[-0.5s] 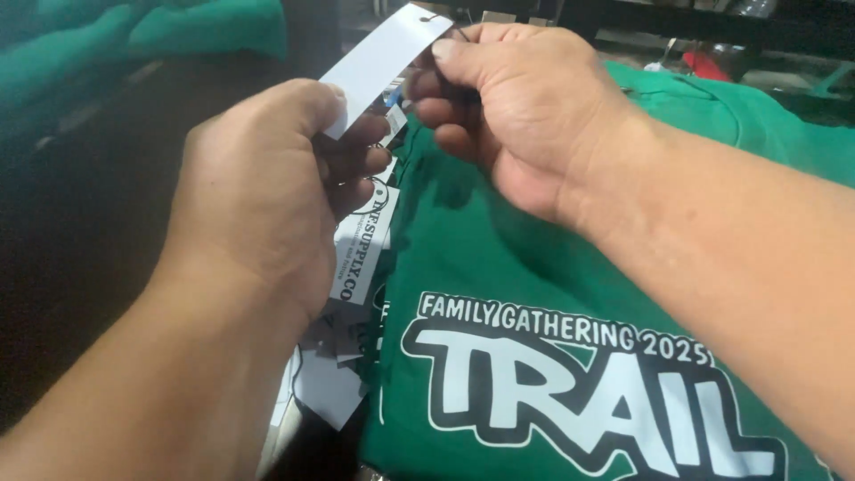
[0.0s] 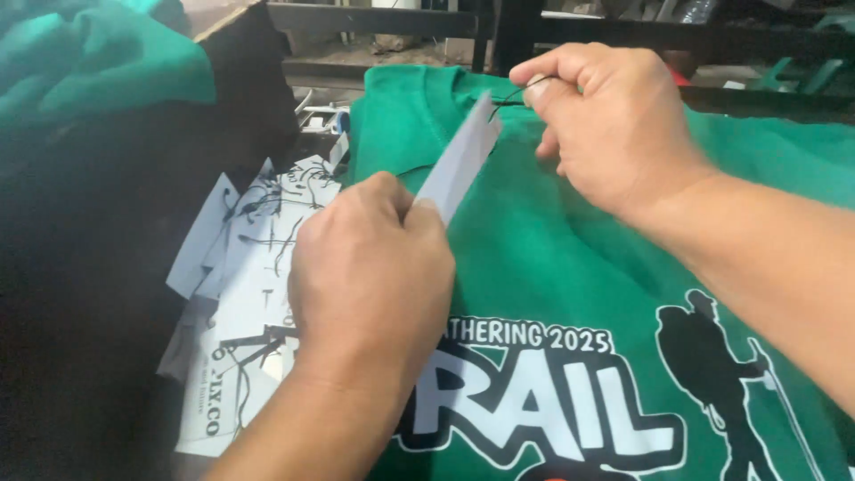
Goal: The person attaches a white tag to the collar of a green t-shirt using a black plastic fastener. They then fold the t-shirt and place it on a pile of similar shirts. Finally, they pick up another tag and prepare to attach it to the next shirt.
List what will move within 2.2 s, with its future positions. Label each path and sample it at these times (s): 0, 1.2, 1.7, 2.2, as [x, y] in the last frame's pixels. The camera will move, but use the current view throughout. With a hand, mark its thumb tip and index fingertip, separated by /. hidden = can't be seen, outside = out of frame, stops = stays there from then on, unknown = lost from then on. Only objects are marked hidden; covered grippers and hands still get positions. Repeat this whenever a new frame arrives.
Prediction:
white paper hang tag with black fastener: [458, 160] [479, 150] [464, 158] [474, 148]
left hand: [405, 210]/[415, 242] [510, 158]/[457, 148] [450, 119]/[471, 103] [476, 98]/[470, 81]
right hand: [535, 88]/[510, 87] [567, 110]/[558, 80] [487, 122]/[474, 101] [505, 121]/[497, 128]

